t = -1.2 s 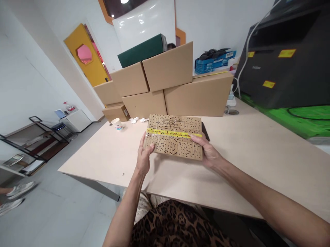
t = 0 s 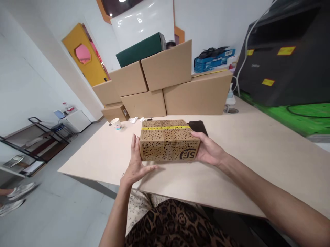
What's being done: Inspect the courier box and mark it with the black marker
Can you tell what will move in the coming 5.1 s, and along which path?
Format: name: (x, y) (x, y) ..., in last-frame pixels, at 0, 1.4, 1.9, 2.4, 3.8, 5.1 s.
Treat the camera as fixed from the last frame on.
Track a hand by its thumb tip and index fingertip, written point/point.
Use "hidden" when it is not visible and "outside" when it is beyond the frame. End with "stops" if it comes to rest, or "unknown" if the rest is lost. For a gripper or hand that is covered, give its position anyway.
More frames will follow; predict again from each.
speckled cardboard courier box with yellow tape: (169, 141) (169, 147) (174, 144) (166, 145) (165, 145) (161, 144)
left hand: (159, 168)/(137, 136) (146, 144)/(148, 138) (149, 152)/(146, 137) (139, 142)/(148, 142) (156, 160)/(141, 136) (152, 158)/(135, 139)
right hand: (189, 133)/(179, 134) (184, 143)/(182, 128) (189, 130)/(179, 131) (192, 151)/(182, 125) (184, 151)/(181, 123) (182, 128)/(186, 127)

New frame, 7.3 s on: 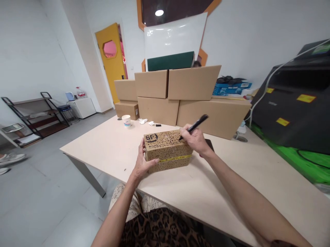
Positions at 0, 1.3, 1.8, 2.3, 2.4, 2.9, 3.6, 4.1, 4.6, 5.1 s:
speckled cardboard courier box with yellow tape: (168, 150) (168, 151) (169, 149) (168, 149) (168, 150) (168, 150) (172, 158) stops
black marker: (194, 126) (200, 123) (197, 124) (196, 135) (195, 154) (193, 157) stops
black smartphone: (208, 146) (208, 146) (208, 146) (208, 146) (208, 146) (208, 146) (206, 147) (227, 150) hidden hidden
left hand: (158, 160)/(144, 138) (157, 159)/(144, 138) (157, 160)/(144, 138) (157, 159)/(144, 137) (158, 159)/(144, 137) (157, 158)/(146, 138) (141, 155)/(133, 140) (178, 169)/(176, 155) (192, 171)/(182, 151) (175, 164)/(166, 142)
right hand: (178, 127)/(186, 135) (183, 123)/(189, 132) (182, 124)/(189, 132) (191, 139)/(196, 144) (190, 148)/(192, 150) (193, 145)/(199, 146) (200, 145)/(208, 145) (208, 141)/(207, 135) (195, 152)/(191, 141) (176, 147)/(175, 138)

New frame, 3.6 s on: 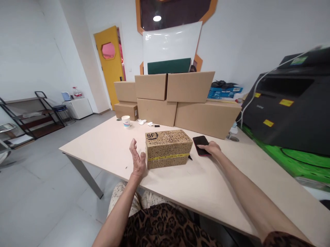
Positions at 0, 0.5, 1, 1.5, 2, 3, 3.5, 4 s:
black smartphone: (202, 145) (257, 141) hidden (223, 153) (216, 153) (207, 149) (203, 150) (206, 151)
left hand: (142, 153)/(134, 139) (177, 165)/(175, 152) (190, 165)/(180, 148) (175, 159)/(165, 141) (173, 158)/(165, 142) (156, 156)/(147, 142) (148, 154)/(138, 140) (137, 150)/(128, 141)
right hand: (196, 145)/(204, 144) (203, 139)/(203, 134) (193, 148)/(189, 139) (176, 144)/(174, 137) (176, 145)/(176, 137) (197, 145)/(204, 149) (202, 149)/(204, 152) (183, 152)/(186, 153)

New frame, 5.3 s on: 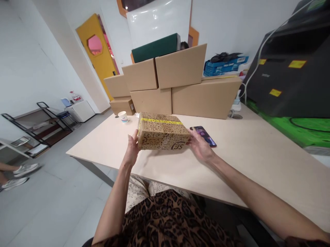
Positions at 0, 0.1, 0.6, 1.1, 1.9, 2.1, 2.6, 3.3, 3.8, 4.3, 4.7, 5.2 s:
speckled cardboard courier box with yellow tape: (162, 132) (162, 131) (167, 136) (168, 126) (169, 144) (171, 145) (173, 141) (175, 139) (168, 132) (166, 132) (174, 135) (174, 133)
left hand: (128, 134)/(138, 128) (127, 134)/(137, 126) (143, 129)/(146, 116) (151, 129)/(161, 127) unknown
right hand: (192, 128)/(178, 128) (191, 128)/(178, 129) (180, 139)/(175, 141) (178, 141)/(180, 146) (193, 143)/(191, 125) (193, 140)/(189, 124) (186, 137)/(179, 130) (190, 131)/(181, 132) (184, 136)/(179, 132) (182, 137)/(182, 135) (187, 134)/(183, 135) (208, 131)/(198, 120)

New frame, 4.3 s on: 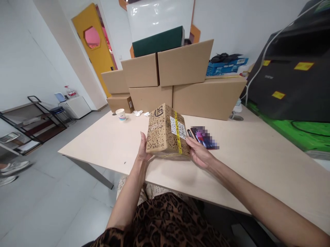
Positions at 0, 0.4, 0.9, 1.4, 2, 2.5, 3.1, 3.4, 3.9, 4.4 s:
speckled cardboard courier box with yellow tape: (167, 132) (176, 136) (178, 134) (179, 122) (179, 128) (189, 125) (184, 128) (180, 132) (164, 128) (171, 133)
left hand: (144, 130)/(157, 129) (153, 135)/(164, 130) (153, 138)/(158, 118) (156, 124)/(162, 121) (159, 129)/(162, 121) (195, 151)/(187, 132) (191, 158)/(185, 134) (163, 136)/(162, 125) (151, 140)/(149, 127) (159, 148)/(156, 128)
right hand: (184, 138)/(183, 136) (189, 135)/(185, 135) (215, 133)/(202, 121) (197, 134)/(189, 125) (203, 129)/(194, 123) (191, 133)/(203, 126) (195, 131)/(194, 129) (194, 133)/(189, 130) (183, 145)/(180, 129) (182, 148)/(183, 129)

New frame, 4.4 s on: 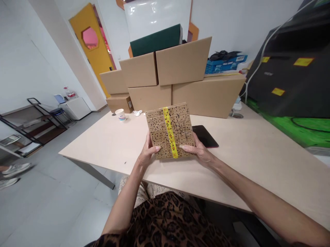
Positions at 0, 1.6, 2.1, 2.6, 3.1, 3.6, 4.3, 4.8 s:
speckled cardboard courier box with yellow tape: (171, 132) (173, 133) (173, 126) (170, 129) (172, 126) (174, 127) (189, 127) (184, 131)
left hand: (159, 147)/(155, 128) (161, 142)/(155, 134) (155, 141)/(154, 132) (150, 140)/(149, 127) (156, 141)/(148, 126) (148, 141)/(145, 126) (163, 134)/(162, 119) (153, 141)/(149, 124)
right hand: (182, 147)/(182, 128) (185, 136)/(182, 136) (199, 130)/(187, 125) (198, 133)/(192, 121) (195, 132)/(191, 124) (204, 128)/(197, 121) (204, 128)/(198, 129) (202, 129)/(192, 127)

